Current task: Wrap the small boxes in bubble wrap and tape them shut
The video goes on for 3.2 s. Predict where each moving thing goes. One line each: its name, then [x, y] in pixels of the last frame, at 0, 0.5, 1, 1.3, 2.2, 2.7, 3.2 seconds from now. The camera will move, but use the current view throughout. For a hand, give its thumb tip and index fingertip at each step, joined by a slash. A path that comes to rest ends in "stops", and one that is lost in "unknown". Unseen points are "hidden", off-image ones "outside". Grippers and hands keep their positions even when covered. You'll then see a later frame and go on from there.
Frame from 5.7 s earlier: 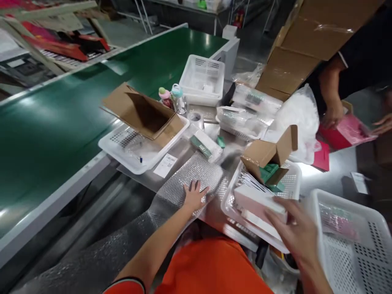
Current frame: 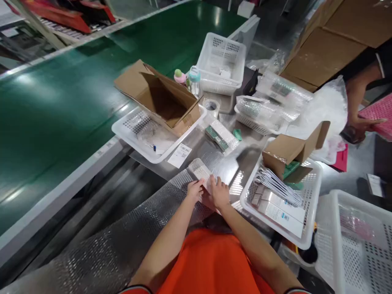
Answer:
clear bubble wrap sheet: [187, 189] [188, 194] [194, 186] [201, 182] [195, 183] stops
long white product box: [203, 176] [201, 176] [208, 169] [214, 173] [214, 169] stops
small green box: hidden hidden hidden hidden [305, 182] [237, 196] [201, 181]
small green box: hidden hidden hidden hidden hidden [305, 181] [341, 196]
left hand: [206, 177]/[202, 182] [202, 175]/[202, 179] [200, 154]/[198, 148] [216, 173]/[216, 171] [273, 194]/[265, 184] [240, 192]/[231, 189] [203, 173]/[196, 171]
right hand: [209, 192]/[210, 176] [210, 191]/[201, 180] [218, 183]/[213, 173] [243, 188]/[239, 182] [309, 195]/[303, 189] [305, 191]/[307, 180] [342, 199]/[346, 194]

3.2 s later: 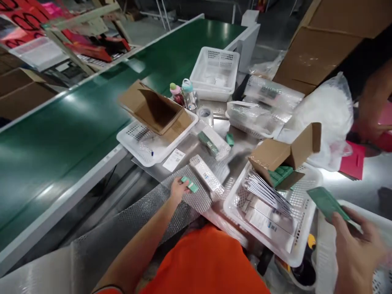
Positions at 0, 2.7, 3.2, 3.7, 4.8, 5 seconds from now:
clear bubble wrap sheet: [187, 192] [187, 192] [184, 182] [181, 182] [176, 188] [183, 181]
long white product box: [206, 176] [206, 176] [202, 170] [196, 172] [188, 180] [198, 172]
small green box: [189, 185] [196, 174] [194, 173] hidden [192, 172] [204, 167]
small green box: [328, 204] [205, 184] [203, 183] hidden hidden hidden
left hand: [191, 176]/[185, 175] [200, 181]/[196, 175] unknown
right hand: [327, 208]/[334, 202] [202, 189]/[211, 173] [202, 188]/[209, 173] [196, 189]/[198, 175] [187, 192]/[197, 175] [199, 186]/[208, 169]

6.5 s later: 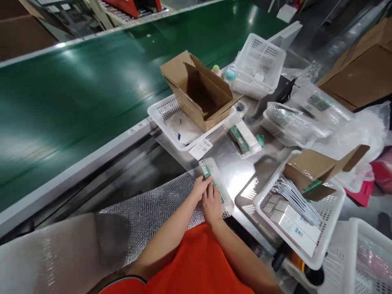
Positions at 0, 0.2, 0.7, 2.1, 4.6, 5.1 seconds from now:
clear bubble wrap sheet: [202, 186] [199, 184] [208, 176] [215, 181] hidden [227, 180]
long white product box: [217, 181] [210, 174] [223, 167] [232, 176] hidden [231, 175]
small green box: [208, 173] [204, 174] [217, 170] [223, 172] hidden [225, 176]
small green box: [218, 192] [210, 187] [222, 180] [229, 188] hidden [227, 190]
left hand: [214, 175]/[210, 179] [208, 178]/[207, 181] [220, 175]/[216, 170] [211, 184]/[210, 172] unknown
right hand: [205, 197]/[201, 186] [209, 193]/[215, 178] [221, 185]/[233, 170] unknown

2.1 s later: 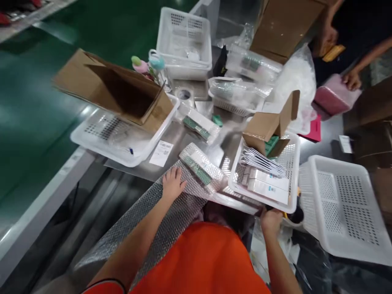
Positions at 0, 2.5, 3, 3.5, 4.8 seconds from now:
clear bubble wrap sheet: [190, 176] hidden [200, 169] [196, 169] [192, 169]
long white product box: [203, 163] hidden [200, 163] [198, 169] [194, 170]
small green box: [204, 176] hidden [201, 179] [206, 165] [204, 167]
yellow tape dispenser: [293, 212] [293, 212] [293, 212] [293, 212] [257, 253]

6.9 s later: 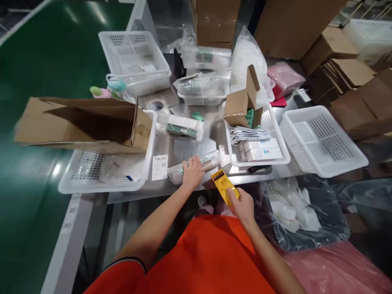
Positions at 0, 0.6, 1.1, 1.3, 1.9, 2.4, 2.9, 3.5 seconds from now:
yellow tape dispenser: [224, 188] [219, 186] [216, 181] [221, 185] [188, 178] [195, 202] [194, 195] [204, 213]
left hand: [202, 170]/[199, 157] [200, 167]/[200, 157] [201, 170]/[200, 158] [200, 171]/[199, 157] [185, 177]/[183, 164] [186, 177]/[181, 168] [183, 175]/[185, 160] [201, 166]/[197, 160]
right hand: [227, 186]/[229, 198] [223, 193]/[224, 201] [220, 170]/[221, 180] [226, 180]/[229, 191] [192, 177]/[193, 185] [202, 206]/[204, 213] [198, 197]/[201, 205] [208, 216]/[206, 222]

